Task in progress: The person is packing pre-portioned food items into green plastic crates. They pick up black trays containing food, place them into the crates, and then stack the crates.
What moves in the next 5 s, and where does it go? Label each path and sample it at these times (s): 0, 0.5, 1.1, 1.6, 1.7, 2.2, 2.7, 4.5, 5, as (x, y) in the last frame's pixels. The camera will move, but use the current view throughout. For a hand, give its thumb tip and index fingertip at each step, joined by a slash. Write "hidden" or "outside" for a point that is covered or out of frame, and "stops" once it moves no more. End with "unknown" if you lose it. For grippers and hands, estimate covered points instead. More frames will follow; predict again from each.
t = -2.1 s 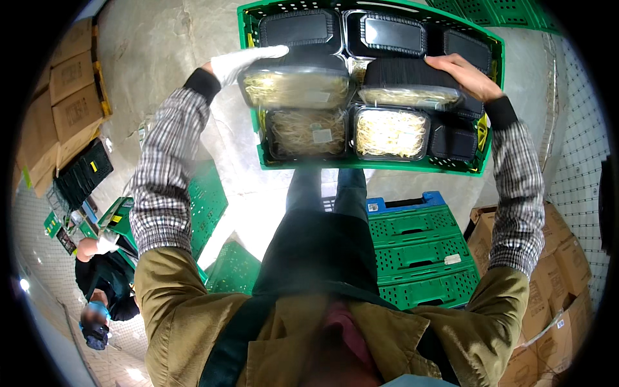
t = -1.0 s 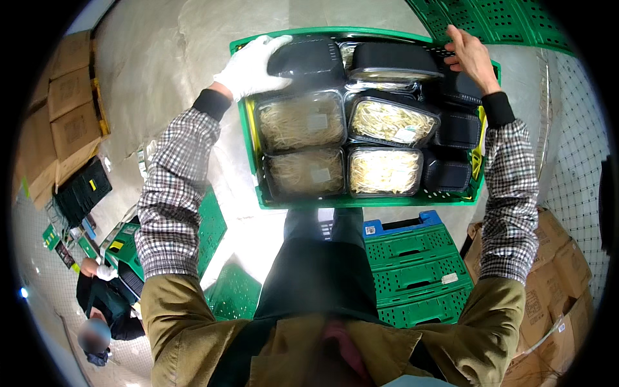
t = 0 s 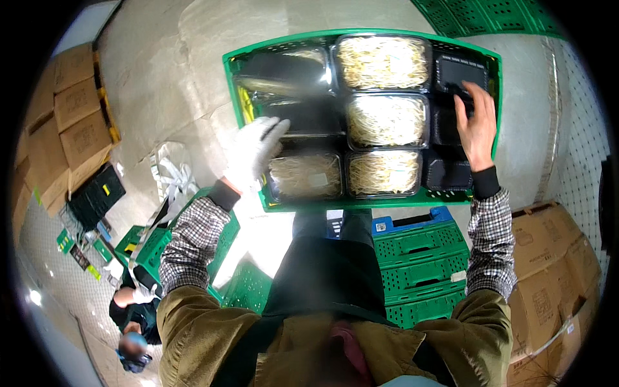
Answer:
black tray of bean sprouts: (285, 73) (290, 61) (288, 75) (385, 96) stops
black tray of bean sprouts: (449, 173) (445, 170) (455, 174) (473, 172) (474, 174) (509, 191) (496, 182) (552, 162) (555, 166)
black tray of bean sprouts: (446, 124) (446, 124) (448, 121) (461, 115) (461, 115) (477, 121) (494, 129) (508, 181) (508, 181)
black tray of bean sprouts: (459, 74) (459, 74) (459, 74) (459, 74) (459, 74) (459, 74) (459, 74) (519, 88) (543, 104)
left hand: (274, 143)/(283, 120) (319, 88)/(324, 68) (275, 48)/(280, 36) (463, 184)/(479, 155) (461, 182)/(481, 145) (515, 150)/(509, 162) (482, 147)/(476, 134) (515, 122)/(507, 96) (497, 142)/(497, 126)
right hand: (458, 99)/(466, 86) (457, 192)/(461, 155) (477, 149)/(469, 137) (471, 212)/(471, 204) (453, 228)/(451, 223) (461, 245)/(462, 236) (484, 184)/(467, 180) (529, 105)/(531, 105) (537, 115)/(536, 80)

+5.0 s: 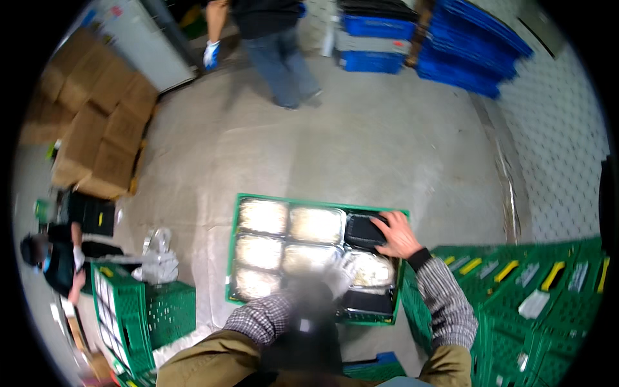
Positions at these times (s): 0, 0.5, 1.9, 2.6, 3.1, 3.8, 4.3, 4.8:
black tray of bean sprouts: (369, 269) (357, 288) (357, 288) (357, 288) hidden hidden hidden hidden
black tray of bean sprouts: (368, 303) (368, 303) (380, 298) (383, 288) hidden hidden hidden hidden
black tray of bean sprouts: (366, 230) (370, 243) (370, 243) (370, 243) hidden hidden hidden hidden
pair of labeled sprout trays: hidden hidden hidden (116, 294) (116, 294) (126, 292) (93, 271) (90, 266)
left hand: (353, 270)/(356, 260) (338, 320)/(341, 308) (211, 370)/(213, 370) (235, 372)/(236, 369) outside outside (120, 302)/(120, 297) (122, 281)/(123, 278)
right hand: (382, 245)/(377, 219) (380, 255)/(383, 243) (360, 303)/(379, 286) (358, 254)/(355, 245) (178, 287)/(181, 282) (123, 273)/(127, 267) (94, 245)/(96, 241) (86, 232)/(86, 227)

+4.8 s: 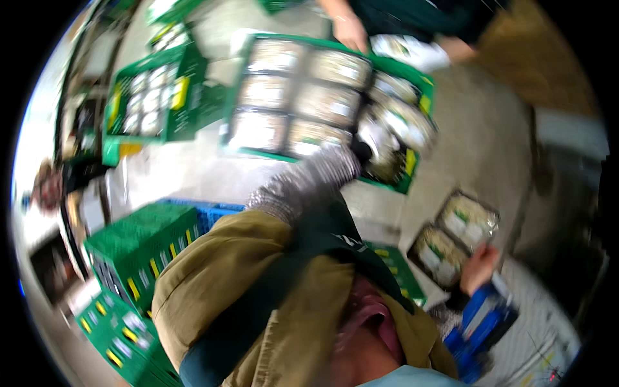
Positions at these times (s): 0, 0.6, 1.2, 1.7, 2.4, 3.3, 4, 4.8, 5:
pair of labeled sprout trays: (455, 238) (218, 110) (132, 81) (127, 87) stops
labeled sprout tray: (404, 121) (139, 140) (105, 133) (121, 110) (121, 120) stops
pair of labeled sprout trays: (323, 120) hidden hidden hidden (324, 124) (369, 242) (154, 90) (147, 83) (147, 83)
labeled sprout tray: (339, 69) (339, 69) (339, 69) (339, 69) (339, 69) (345, 97) (108, 137) (151, 120) (141, 120)
left hand: (396, 137)/(398, 132) (138, 156)/(142, 155) (103, 145)/(105, 146) (117, 125)/(110, 120) (156, 118)/(154, 107) (341, 104)/(347, 107) (105, 152)/(108, 151) (117, 136)/(123, 134) (118, 135)/(122, 133)
right hand: (485, 251)/(488, 253) (250, 63)/(258, 56) (144, 76)/(147, 79) (138, 113)/(146, 108) (362, 133)/(376, 139) (422, 260)/(425, 267) (169, 76)/(176, 81) (161, 118)/(171, 113) (155, 117)/(162, 105)

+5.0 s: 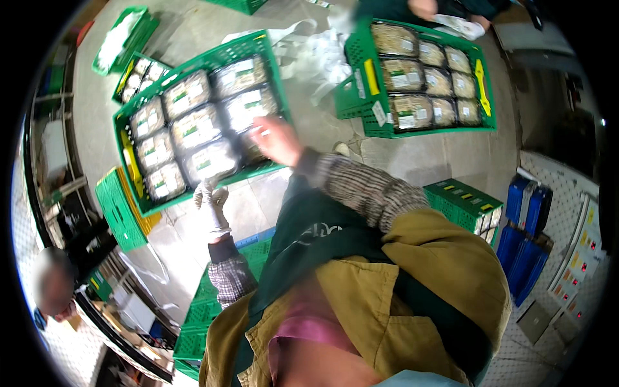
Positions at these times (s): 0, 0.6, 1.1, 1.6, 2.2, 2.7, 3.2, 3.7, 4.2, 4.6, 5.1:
pair of labeled sprout trays: (407, 93) (415, 99) (497, 144) (276, 86) (253, 86) stops
labeled sprout tray: (395, 41) (395, 41) (410, 55) (197, 178) (255, 140) (280, 145) (259, 142) stops
pair of labeled sprout trays: (465, 99) (465, 99) (465, 99) (465, 99) (465, 99) (465, 99) (465, 99) (463, 104) (468, 106) (526, 132) (529, 188)
labeled sprout tray: (458, 60) (458, 60) (458, 60) (458, 60) (458, 60) (458, 60) (458, 60) (458, 60) (458, 60) (458, 60) (477, 93)
left hand: (207, 186)/(208, 181) (390, 102)/(388, 98) (413, 71)/(409, 69) (193, 202)/(193, 197) (234, 166)/(239, 166) (260, 151)/(260, 147) (324, 153)/(318, 147) (389, 167)/(382, 162) (405, 170)/(401, 165) (479, 110)/(477, 108) (479, 103)/(476, 103)
right hand: (263, 137)/(264, 120) (439, 89)/(443, 90) (523, 146)/(525, 145) (309, 48)/(314, 50) (267, 143)/(264, 138) (293, 159)/(288, 147) (495, 151)/(495, 150) (478, 107)/(477, 107) (480, 100)/(484, 105) (537, 138)/(536, 140) (540, 194)/(541, 196)

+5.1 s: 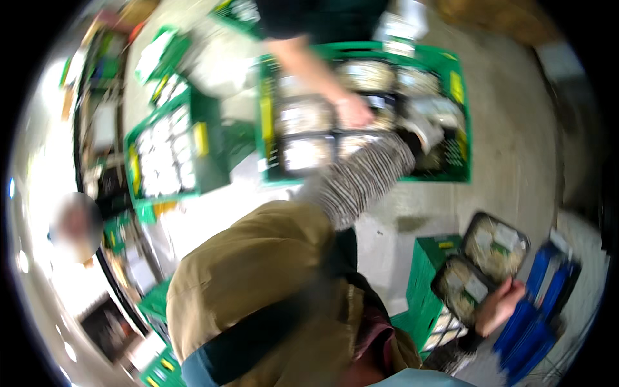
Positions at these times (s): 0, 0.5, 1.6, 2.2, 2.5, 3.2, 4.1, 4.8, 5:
pair of labeled sprout trays: (481, 268) (207, 202) (140, 147) stops
labeled sprout tray: (433, 112) (174, 197) (139, 180) (143, 183) stops
pair of labeled sprout trays: (366, 126) hidden hidden (370, 133) (370, 134) (444, 225) (157, 139) stops
labeled sprout tray: (366, 74) (366, 74) (366, 74) (366, 74) (366, 74) (370, 132) (138, 192) (160, 179) (160, 179)
pair of labeled sprout trays: (308, 134) (308, 134) (308, 134) (308, 134) (308, 134) (308, 134) hidden (304, 133) (321, 135)
left hand: (438, 127)/(438, 128) (171, 207)/(176, 209) (142, 200)/(140, 199) (220, 185)/(218, 174) (314, 154)/(316, 146) (352, 139)/(353, 140) (138, 208)/(135, 208) (181, 180)/(182, 176) (228, 153)/(229, 141)
right hand: (511, 281)/(515, 283) (217, 167)/(216, 151) (147, 191)/(140, 183) (407, 132)/(416, 135) (402, 121)/(409, 125) (517, 215)/(524, 208) (172, 139)/(169, 137) (315, 116)/(327, 115) (346, 121)/(356, 124)

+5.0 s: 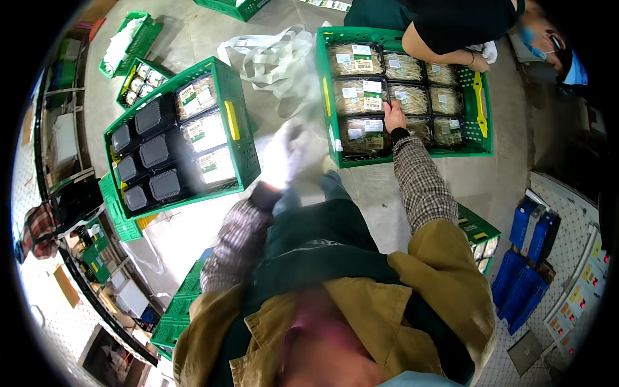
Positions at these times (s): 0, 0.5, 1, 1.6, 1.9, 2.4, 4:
pair of labeled sprout trays: (362, 116) (458, 148) (283, 100) (185, 126) (185, 126) (185, 126) hidden
labeled sprout tray: (355, 59) (356, 59) (326, 177) (216, 175) (214, 165) (214, 165) hidden
green plastic crate: (180, 140) (180, 140) (180, 140) (180, 140) (174, 146) (194, 129) (187, 344)
left hand: (308, 135)/(302, 121) (359, 85)/(355, 86) (296, 186)/(298, 186) (197, 211)/(200, 207) (165, 203)/(168, 206) (177, 192)/(184, 191) unknown
right hand: (390, 103)/(396, 106) (492, 151)/(499, 147) (307, 52)/(301, 34) (197, 191)/(192, 169) (170, 167)/(152, 152) (162, 80)/(172, 68) (148, 361)/(148, 359)

